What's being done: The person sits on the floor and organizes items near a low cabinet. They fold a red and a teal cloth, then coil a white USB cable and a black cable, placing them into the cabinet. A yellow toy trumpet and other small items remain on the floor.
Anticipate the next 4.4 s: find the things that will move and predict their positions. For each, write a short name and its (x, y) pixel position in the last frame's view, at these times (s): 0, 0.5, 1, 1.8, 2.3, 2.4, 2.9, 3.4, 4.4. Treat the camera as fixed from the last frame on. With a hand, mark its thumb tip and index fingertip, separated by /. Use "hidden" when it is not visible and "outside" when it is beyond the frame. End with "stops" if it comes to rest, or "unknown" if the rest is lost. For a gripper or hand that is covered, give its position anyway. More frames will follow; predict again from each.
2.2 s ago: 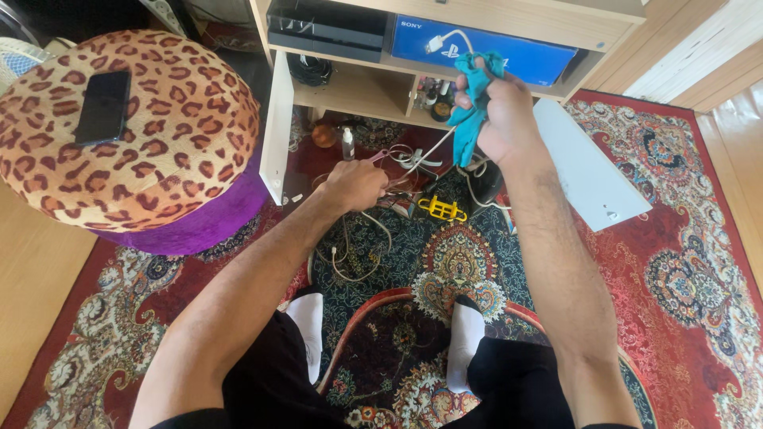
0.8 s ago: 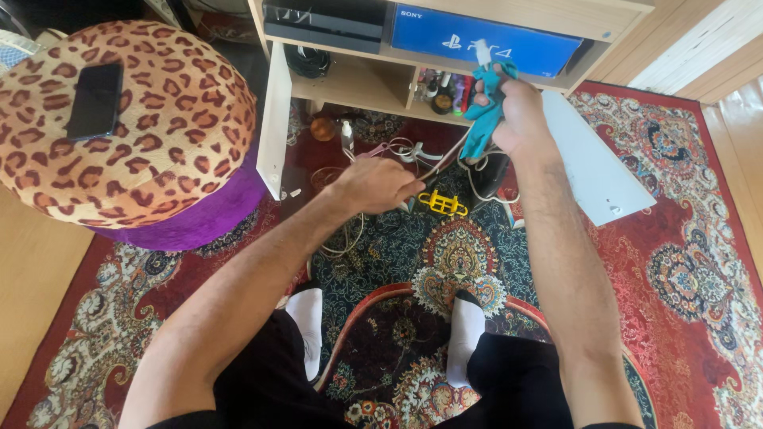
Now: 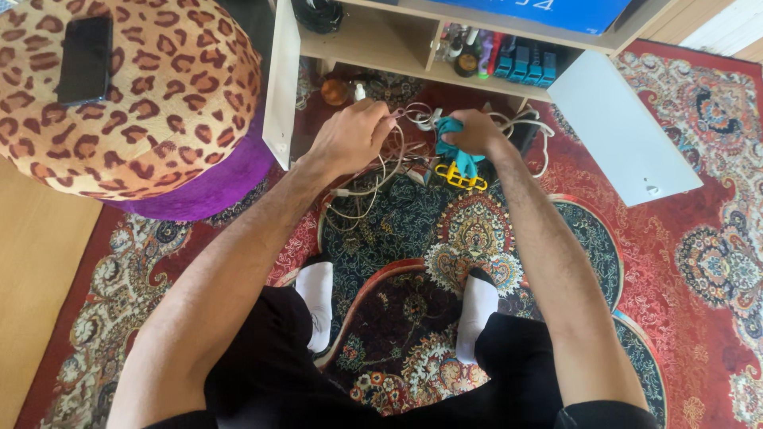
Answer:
teal cloth: (457, 144) (415, 193) stops
white USB cable: (384, 164) (383, 153) (380, 144) (388, 76) (391, 74) (389, 73) (376, 68) (394, 70) (416, 82)
left hand: (393, 121)/(383, 120) (386, 124)/(380, 120) (375, 101)/(370, 104) (383, 68)/(395, 93) (379, 65)/(405, 63) (377, 64)/(405, 57) (355, 39)/(377, 65) (361, 43)/(370, 79) (408, 78)/(404, 81)
right hand: (445, 139)/(450, 130) (430, 160)/(424, 125) (405, 160)/(391, 158) (430, 59)/(419, 64) (407, 69)/(392, 68) (402, 70)/(391, 70) (367, 127)/(362, 131) (425, 61)/(417, 46) (422, 47)/(408, 64)

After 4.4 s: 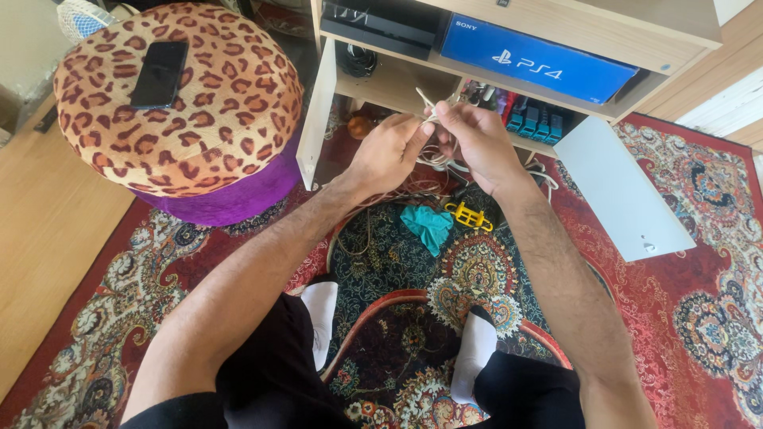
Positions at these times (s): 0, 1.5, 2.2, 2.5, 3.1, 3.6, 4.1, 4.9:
white USB cable: (436, 133) (432, 142) (433, 142) (435, 137) (419, 118) (419, 124) (427, 132) (438, 135)
left hand: (430, 129)/(426, 132) (432, 139)/(421, 129) (431, 124)/(427, 146) (426, 108)/(428, 128) (401, 82)/(400, 113) (399, 89)/(397, 118) (407, 97)/(405, 125) (413, 108)/(414, 135)
right hand: (444, 106)/(431, 118) (445, 110)/(439, 126) (457, 97)/(440, 111) (461, 91)/(444, 106) (441, 113)/(406, 135) (429, 156)/(430, 147) (454, 135)/(444, 123) (484, 103)/(510, 100)

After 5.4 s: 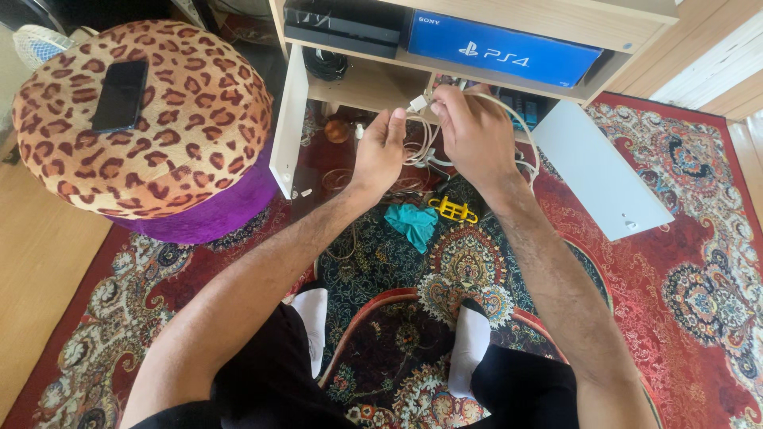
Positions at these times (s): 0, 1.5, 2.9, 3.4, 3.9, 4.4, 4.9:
white USB cable: (422, 133) (423, 118) (404, 93) (418, 109) (422, 123) (420, 134) (418, 136)
left hand: (403, 112)/(409, 131) (403, 106)/(417, 108) (373, 73)/(378, 99) (390, 85)/(404, 104) (417, 107)/(422, 129) (415, 105)/(428, 124) (424, 112)/(434, 108)
right hand: (433, 104)/(438, 96) (407, 133)/(416, 77) (421, 135)/(411, 146) (450, 120)/(465, 85) (458, 104)/(443, 96) (437, 121)/(431, 108) (440, 109)/(434, 112)

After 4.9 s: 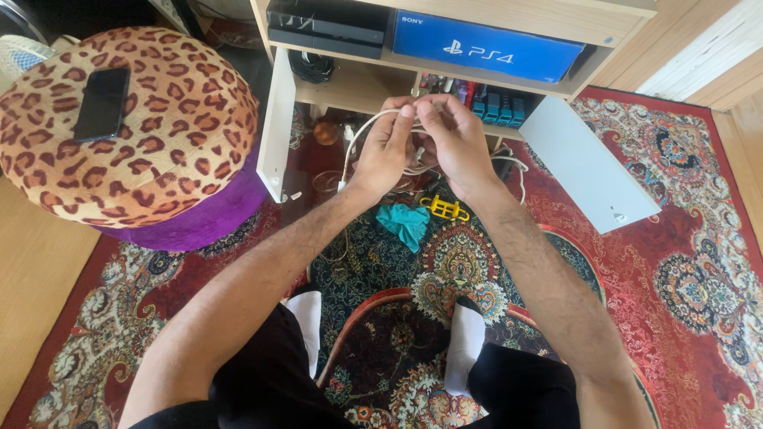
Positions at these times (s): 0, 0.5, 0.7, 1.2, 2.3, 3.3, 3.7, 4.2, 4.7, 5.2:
white USB cable: (405, 135) (409, 135) (413, 135) (425, 137) (427, 147) (417, 147) (409, 140) (429, 125) stops
left hand: (409, 110)/(420, 106) (397, 109)/(412, 108) (411, 123)/(425, 100) (412, 141)/(429, 102) (417, 178)/(419, 162) (398, 162)/(376, 155) (398, 150)/(387, 93) (420, 177)/(419, 98) (425, 196)/(430, 146) (408, 128)/(424, 125)
right hand: (425, 107)/(419, 109) (439, 95)/(430, 104) (444, 89)/(433, 100) (460, 82)/(448, 97) (439, 96)/(433, 108) (429, 102)/(421, 108) (434, 93)/(425, 106) (461, 80)/(451, 96) (468, 72)/(455, 91) (462, 76)/(450, 89)

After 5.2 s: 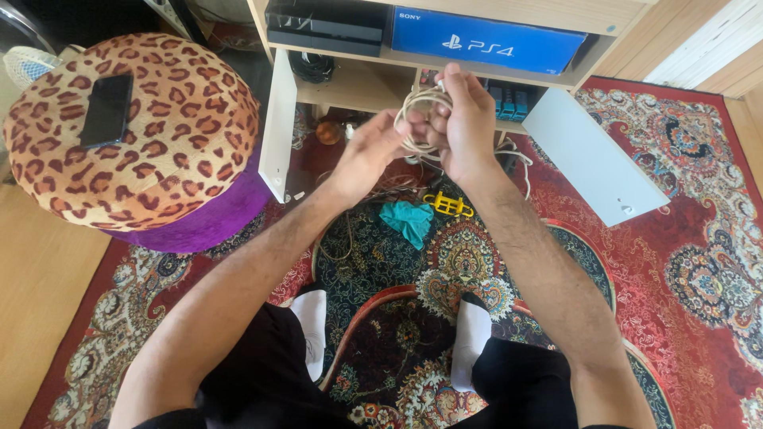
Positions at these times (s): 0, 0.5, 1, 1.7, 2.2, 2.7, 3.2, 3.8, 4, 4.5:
white USB cable: (422, 122) (411, 127) (400, 130) (377, 102) (371, 99) (381, 107) (361, 95) (394, 109) (389, 105) (390, 119)
left hand: (402, 124)/(418, 120) (397, 99)/(413, 92) (380, 94)/(396, 94) (351, 77)/(362, 73) (343, 71)/(359, 81) (356, 77)/(376, 86) (338, 72)/(353, 76) (384, 92)/(395, 83) (366, 85)/(383, 86) (388, 98)/(397, 106)
right hand: (454, 69)/(443, 83) (430, 79)/(420, 93) (428, 85)/(420, 90) (413, 128)/(401, 118) (415, 108)/(413, 95) (408, 112)/(401, 91) (393, 114)/(392, 107) (404, 104)/(413, 79) (404, 103)/(403, 82) (418, 92)/(406, 101)

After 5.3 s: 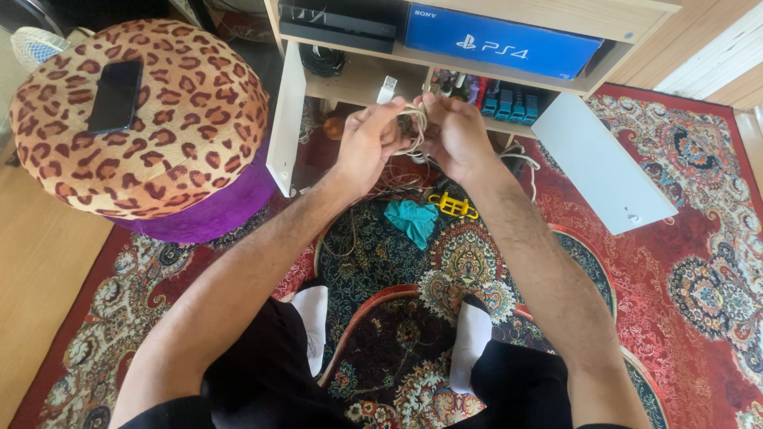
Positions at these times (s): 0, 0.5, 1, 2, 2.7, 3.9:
white USB cable: (408, 127) (416, 135) (409, 146) (398, 128) (404, 130) (339, 82)
left hand: (399, 100)/(383, 127) (410, 122)/(406, 128) (400, 126)/(387, 141) (383, 95)/(383, 99) (391, 139)/(395, 135) (326, 89)/(322, 82)
right hand: (429, 96)/(417, 103) (433, 96)/(424, 103) (420, 107)/(412, 116) (427, 96)/(408, 104) (424, 115)/(417, 106) (357, 84)/(358, 80)

